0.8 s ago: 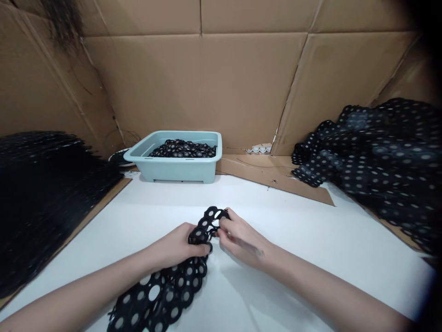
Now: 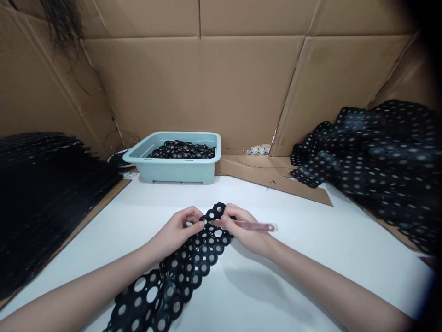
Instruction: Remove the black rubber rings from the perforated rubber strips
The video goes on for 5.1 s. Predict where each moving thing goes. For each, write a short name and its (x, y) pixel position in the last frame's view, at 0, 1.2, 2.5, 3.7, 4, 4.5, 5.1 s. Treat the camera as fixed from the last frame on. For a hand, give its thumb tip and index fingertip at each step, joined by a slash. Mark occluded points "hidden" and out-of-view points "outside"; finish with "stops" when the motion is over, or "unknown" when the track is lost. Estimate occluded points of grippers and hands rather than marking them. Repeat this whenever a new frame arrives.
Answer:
black perforated strip: (178, 270) (178, 269) (177, 270) (184, 271) (187, 269) (187, 273) (186, 277)
pink pointed hand tool: (243, 225) (246, 222) (247, 219) (239, 234) (250, 210) (245, 222) (239, 234)
left hand: (207, 223)/(204, 226) (206, 221)/(204, 226) (206, 242)/(204, 233) (210, 233)/(207, 235) (208, 223)/(210, 212) (200, 214)/(205, 222) (202, 217)/(201, 225)
right hand: (221, 216)/(224, 227) (224, 216)/(228, 228) (222, 218)/(229, 228) (222, 224)/(226, 233) (228, 210)/(226, 222) (222, 209)/(218, 219) (217, 219)/(220, 230)

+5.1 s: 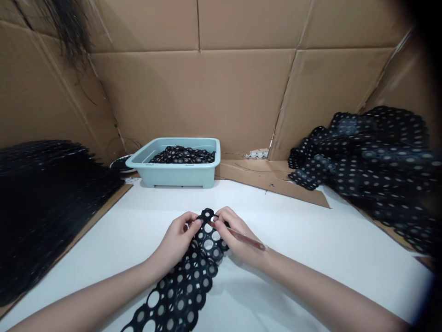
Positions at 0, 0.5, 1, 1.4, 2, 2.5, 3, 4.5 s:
pink pointed hand tool: (239, 236) (241, 228) (238, 237) (240, 232) (244, 228) (243, 233) (245, 224) hidden
left hand: (203, 220)/(202, 228) (204, 220)/(197, 234) (203, 223)/(204, 227) (203, 221)/(198, 230) (200, 220)/(204, 214) (204, 223)/(205, 223) (203, 220)/(197, 232) (204, 233)/(209, 223)
right hand: (218, 221)/(220, 233) (220, 216)/(218, 226) (218, 222)/(216, 230) (219, 221)/(222, 231) (223, 214)/(225, 225) (221, 220)/(224, 231) (225, 211)/(225, 223) (225, 223)/(216, 207)

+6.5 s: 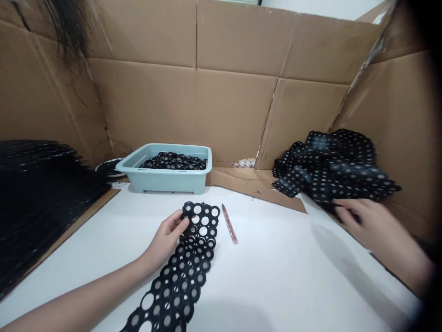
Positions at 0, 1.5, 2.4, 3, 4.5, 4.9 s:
black perforated strip: (184, 272) (171, 250) (156, 238) (165, 237) (172, 242) (179, 254)
left hand: (190, 217)/(195, 221) (183, 230)/(186, 228) (201, 249)/(202, 250) (196, 253)/(206, 240) (205, 249)/(204, 250) (182, 214)/(177, 229)
right hand: (334, 211)/(333, 210) (226, 215)/(225, 215) (200, 257)/(207, 252) (198, 257)/(199, 273) (209, 251)/(206, 253) (206, 242)/(207, 248)

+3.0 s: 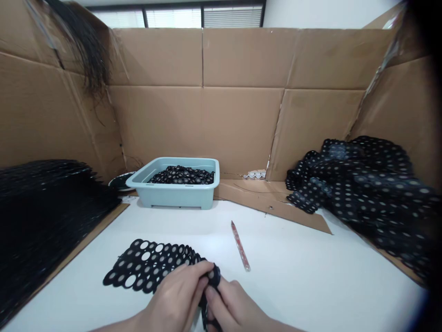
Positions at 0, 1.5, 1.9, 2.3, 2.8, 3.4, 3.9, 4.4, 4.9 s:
black perforated strip: (169, 262) (176, 268) (184, 283) (180, 274) (186, 289) (185, 290) (190, 261) (190, 264) (186, 257)
left hand: (202, 285)/(214, 269) (213, 280)/(212, 280) (188, 235)/(182, 252) (209, 265)/(209, 280) (196, 243)/(198, 250) (190, 235)/(195, 243) (196, 270)/(203, 272) (214, 284)/(215, 297) (204, 260)/(206, 270)
right hand: (205, 289)/(206, 309) (218, 282)/(214, 284) (214, 270)/(215, 277) (208, 271)/(214, 283) (215, 262)/(215, 278) (205, 287)/(211, 288) (222, 256)/(225, 263) (221, 257)/(223, 265) (212, 279)/(218, 258)

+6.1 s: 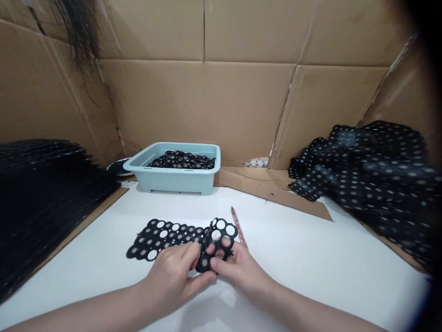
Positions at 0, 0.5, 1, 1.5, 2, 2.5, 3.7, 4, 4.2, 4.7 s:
black perforated strip: (185, 238) (186, 239) (185, 240) (185, 240) (185, 242) (186, 247) (189, 239) (186, 241) (186, 241) (194, 273)
right hand: (210, 260)/(210, 254) (209, 261)/(211, 255) (207, 266)/(209, 261) (209, 260)/(210, 257) (206, 271)/(214, 271) (210, 256)/(213, 251) (210, 263)/(212, 280) (212, 278)/(215, 286) (215, 279)/(217, 287) (240, 232)/(240, 226)

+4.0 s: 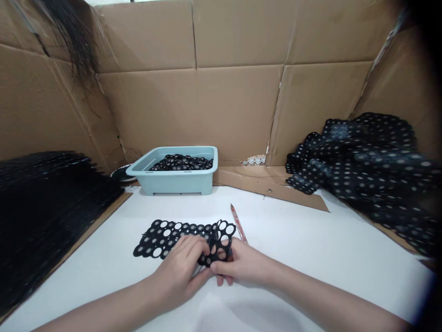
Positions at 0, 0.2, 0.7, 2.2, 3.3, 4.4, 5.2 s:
black perforated strip: (188, 236) (187, 235) (196, 264) (189, 247) stops
pink pointed hand tool: (238, 225) (238, 225) (239, 223) (235, 228) (233, 228) (238, 230) (231, 238)
left hand: (209, 266)/(210, 259) (206, 266)/(211, 259) (211, 304)/(214, 311) (197, 265)/(202, 266) (196, 268)/(200, 273) (196, 273)/(200, 271) (193, 264)/(198, 262)
right hand: (213, 268)/(216, 275) (215, 267)/(218, 275) (240, 227)/(240, 221) (229, 217)/(226, 234) (225, 229)/(225, 234) (230, 231)/(227, 243) (216, 247)/(212, 265)

